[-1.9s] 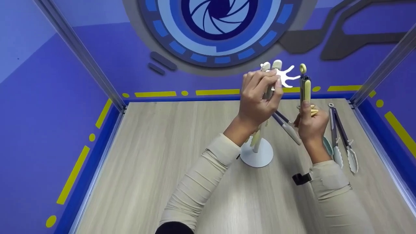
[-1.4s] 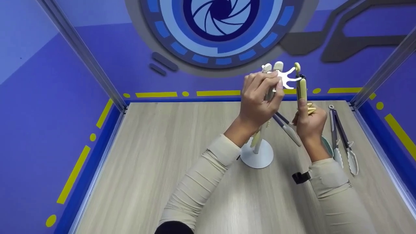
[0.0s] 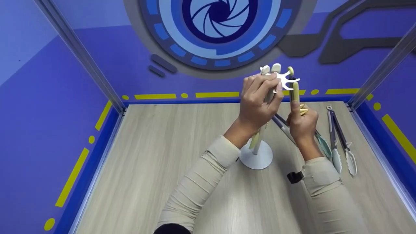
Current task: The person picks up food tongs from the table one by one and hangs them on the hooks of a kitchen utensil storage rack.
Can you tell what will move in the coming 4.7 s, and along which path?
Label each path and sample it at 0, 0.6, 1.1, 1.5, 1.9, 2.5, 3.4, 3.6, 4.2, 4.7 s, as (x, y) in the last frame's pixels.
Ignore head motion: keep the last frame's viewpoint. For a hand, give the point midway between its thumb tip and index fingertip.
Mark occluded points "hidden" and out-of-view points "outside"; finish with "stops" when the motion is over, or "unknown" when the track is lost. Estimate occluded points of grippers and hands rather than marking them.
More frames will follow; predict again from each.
yellow tongs: (295, 98) (289, 98) (286, 98) (284, 99) (284, 100) (282, 100) stops
right hand: (293, 112) (284, 112) (280, 113) (276, 114) (275, 116) (273, 116) (270, 117) (272, 119) (277, 120) (277, 122)

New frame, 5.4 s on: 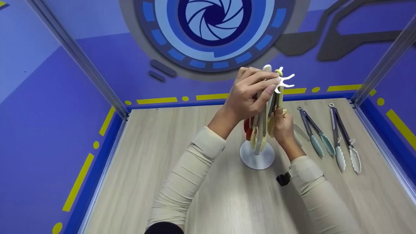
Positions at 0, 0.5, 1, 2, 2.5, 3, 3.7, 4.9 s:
yellow tongs: (278, 101) (277, 101) (277, 102) (274, 108) (270, 117) stops
blue tongs with gray tips: (296, 132) (296, 132) (296, 132) (296, 132) (296, 132) (281, 122) stops
right hand: (278, 120) (277, 120) (278, 120) (280, 117) (292, 117) (288, 125) (289, 130) (288, 131)

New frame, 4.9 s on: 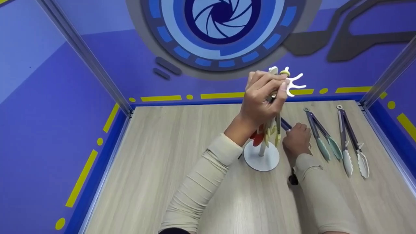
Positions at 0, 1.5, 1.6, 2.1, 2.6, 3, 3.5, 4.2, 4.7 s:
blue tongs with gray tips: (288, 127) (309, 117) (308, 118) (305, 115) (304, 109) (303, 106) (301, 102) stops
right hand: (294, 133) (305, 129) (304, 129) (299, 123) (300, 118) (300, 115) (300, 113) stops

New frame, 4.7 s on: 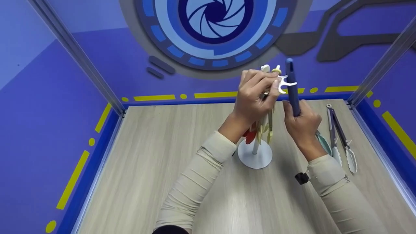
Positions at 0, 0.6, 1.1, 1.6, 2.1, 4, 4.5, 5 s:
blue tongs with gray tips: (293, 96) (294, 96) (295, 96) (293, 96) (286, 99) hidden hidden (282, 98)
right hand: (290, 110) (291, 111) (294, 111) (292, 113) (282, 116) unknown

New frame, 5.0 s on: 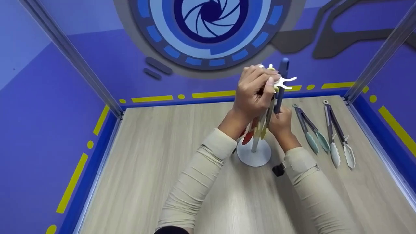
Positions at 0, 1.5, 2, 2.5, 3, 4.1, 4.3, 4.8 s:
right hand: (273, 114) (276, 113) (286, 114) (303, 117) (309, 127) (309, 130) (308, 131) (310, 134)

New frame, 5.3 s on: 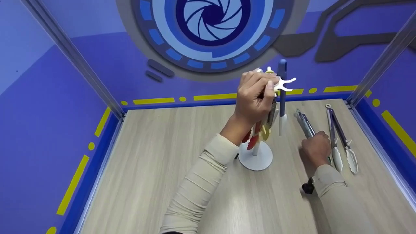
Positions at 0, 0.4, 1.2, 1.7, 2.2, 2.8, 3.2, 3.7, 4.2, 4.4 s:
teal-tipped tongs: (309, 131) (309, 130) (309, 120) (310, 115) (309, 111) (308, 109) (308, 106) stops
right hand: (314, 141) (312, 140) (308, 129) (307, 122) (306, 118) (308, 116) stops

